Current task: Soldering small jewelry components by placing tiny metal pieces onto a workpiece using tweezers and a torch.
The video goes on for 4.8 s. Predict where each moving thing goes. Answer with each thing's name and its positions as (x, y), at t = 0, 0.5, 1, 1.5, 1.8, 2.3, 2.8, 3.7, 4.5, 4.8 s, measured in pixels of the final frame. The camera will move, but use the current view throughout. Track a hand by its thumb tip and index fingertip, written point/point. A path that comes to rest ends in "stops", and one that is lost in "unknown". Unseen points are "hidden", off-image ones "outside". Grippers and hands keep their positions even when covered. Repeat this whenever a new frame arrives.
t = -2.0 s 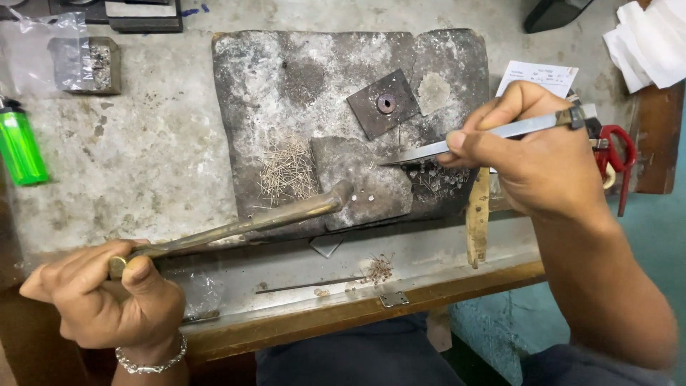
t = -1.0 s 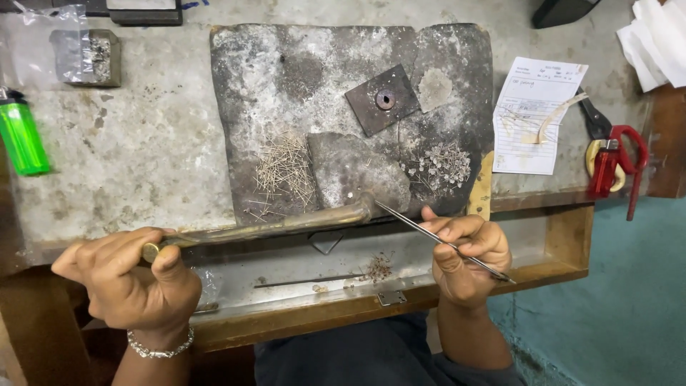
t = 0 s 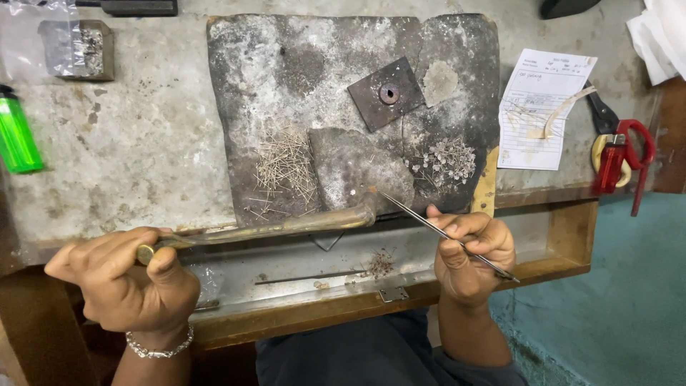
brass soldering torch: (259, 231) (256, 233) (258, 235) (259, 234) (259, 234) (258, 234) (260, 232) (258, 233) (228, 233) (227, 232)
left hand: (162, 253)/(158, 245) (156, 256)/(146, 242) (162, 254)/(158, 244) (161, 255)/(158, 244) (163, 254)/(159, 243) (161, 256)/(156, 243) (163, 251)/(161, 242) (163, 256)/(155, 243) (120, 265)/(107, 258) (118, 265)/(105, 258)

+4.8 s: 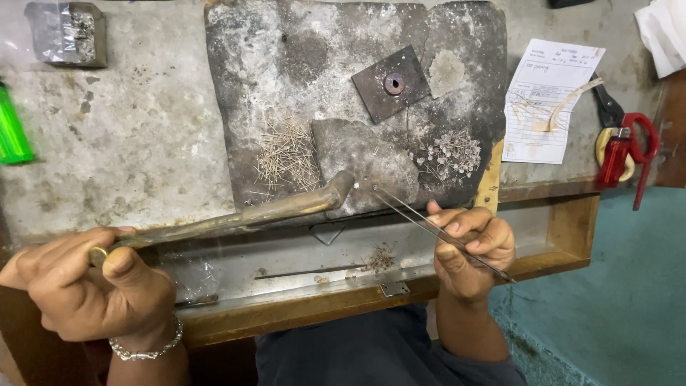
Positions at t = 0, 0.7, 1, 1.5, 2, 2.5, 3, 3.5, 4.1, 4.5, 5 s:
brass soldering torch: (227, 223) (226, 223) (226, 224) (222, 225) (227, 223) (225, 219) (225, 222) (224, 226) (234, 227) (245, 223) (238, 222)
steel tweezers: (445, 236) (474, 180) (481, 173) (501, 92) (509, 111) (505, 97) (465, 60) (497, 73) (453, 225) (446, 226) (441, 224)
left hand: (115, 257)/(101, 250) (111, 257)/(94, 249) (110, 258)/(97, 249) (103, 261)/(90, 251) (110, 256)/(97, 248) (111, 255)/(95, 249) (111, 257)/(98, 251) (107, 260)/(92, 251) (124, 252)/(113, 243) (140, 244)/(141, 241) (132, 247)/(115, 239)
right hand: (445, 249)/(471, 248) (467, 174)/(496, 179) (467, 167)/(505, 167) (445, 98)/(496, 87) (459, 110)/(506, 104) (445, 98)/(495, 94) (411, 83)/(448, 100) (443, 90)/(480, 79) (449, 234)/(474, 234) (443, 234)/(468, 235) (440, 236)/(464, 235)

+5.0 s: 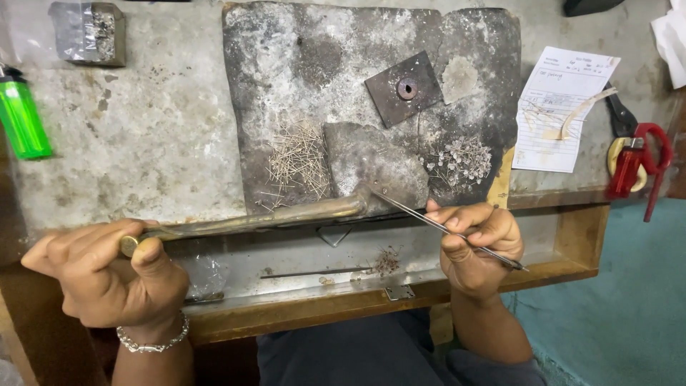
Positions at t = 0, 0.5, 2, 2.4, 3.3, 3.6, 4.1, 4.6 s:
brass soldering torch: (249, 223) (248, 224) (253, 224) (253, 224) (246, 224) (234, 221) stops
left hand: (147, 245)/(129, 237) (144, 247)/(133, 237) (149, 242)/(147, 235) (149, 242)/(147, 235) (142, 246)/(134, 235) (122, 248)/(110, 243) stops
right hand: (448, 242)/(473, 242) (448, 246)/(472, 245) (442, 245)/(467, 245) (441, 244)/(467, 245) (443, 247)/(468, 247) (443, 249)/(467, 246) (443, 252)/(467, 250) (443, 256)/(471, 254)

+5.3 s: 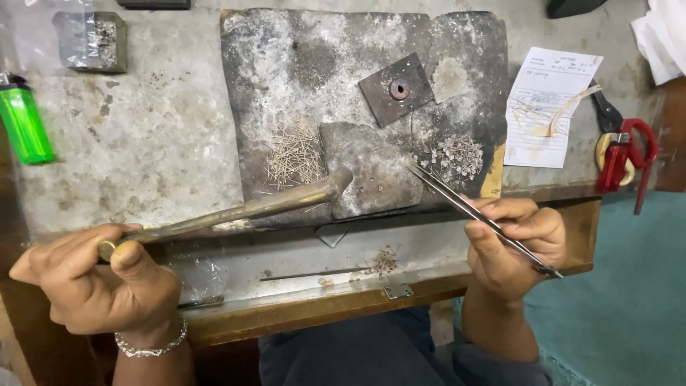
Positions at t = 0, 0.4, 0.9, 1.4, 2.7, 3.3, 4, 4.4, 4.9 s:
brass soldering torch: (229, 216) (229, 215) (230, 213) (230, 211) (257, 208) stops
steel tweezers: (486, 221) (484, 216) (502, 210) (510, 180) (449, 215) stops
left hand: (121, 246)/(109, 243) (122, 247)/(108, 242) (123, 247)/(110, 240) (124, 243)/(113, 240) (166, 228)/(156, 225) stops
right hand: (472, 228)/(507, 230) (465, 222)/(497, 228) (496, 200)/(516, 208) (483, 169)/(519, 179) (445, 221)/(470, 224) stops

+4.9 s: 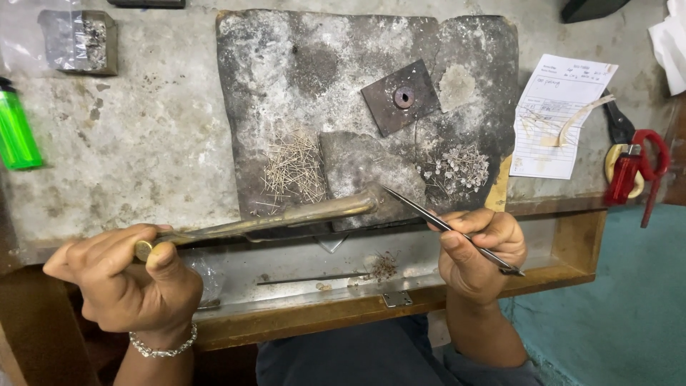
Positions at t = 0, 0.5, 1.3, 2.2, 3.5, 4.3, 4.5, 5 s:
brass soldering torch: (259, 224) (249, 217) (231, 212) stops
steel tweezers: (454, 233) (451, 230) (446, 235) (448, 236) (456, 242) (497, 301) (453, 318) (504, 272)
tiny round metal stud: hidden (369, 186) (369, 186) (370, 189) (380, 196) hidden hidden hidden
left hand: (160, 249)/(148, 237) (143, 249)/(131, 246) (121, 253)/(112, 245) (122, 252)/(111, 246) (120, 251)/(110, 249) (116, 252)/(107, 246) (119, 253)/(111, 249) (117, 255)/(106, 244)
right hand: (447, 238)/(476, 241) (449, 238)/(476, 241) (438, 247)/(469, 246) (443, 244)/(474, 245) (448, 245)/(476, 244) (472, 305)/(499, 304) (428, 318)/(454, 326) (494, 277)/(521, 281)

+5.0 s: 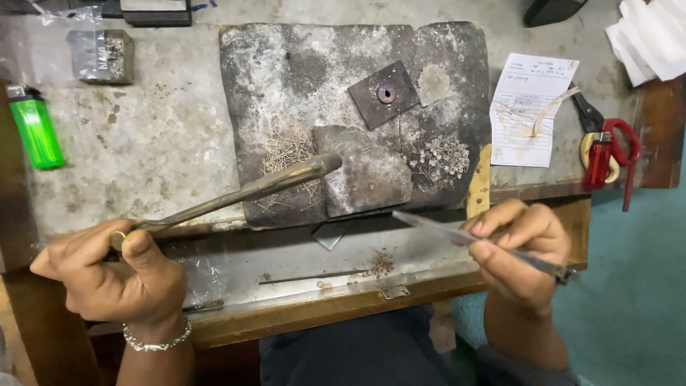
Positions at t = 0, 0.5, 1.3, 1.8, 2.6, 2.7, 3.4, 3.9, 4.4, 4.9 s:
brass soldering torch: (230, 198) (203, 188) (198, 190) (201, 190) (221, 200) (223, 201) (224, 202) (224, 201) (226, 200) (239, 207)
steel tweezers: (486, 246) (385, 259) (364, 244) (398, 228) (463, 212) (457, 212) (457, 232) (439, 221) (439, 220) (427, 232)
thin metal pin: hidden hidden (290, 181) (312, 169) (387, 156) (381, 156) (374, 158) (369, 159) (369, 158) (353, 173)
left hand: (132, 234)/(121, 229) (95, 238)/(95, 234) (85, 242)/(87, 238) (85, 242)/(89, 235) (113, 243)/(108, 235) (115, 243)/(109, 236) (117, 241)/(111, 236) (121, 241)/(114, 236) (122, 241)/(114, 237) (146, 235)/(138, 234)
right hand: (477, 252)/(501, 252) (357, 259)/(389, 260) (344, 242)/(372, 253) (382, 227)/(416, 237) (448, 205)/(479, 219) (444, 205)/(476, 220) (442, 234)/(475, 242) (423, 221)/(456, 231) (421, 218)/(453, 231) (416, 239)/(445, 246)

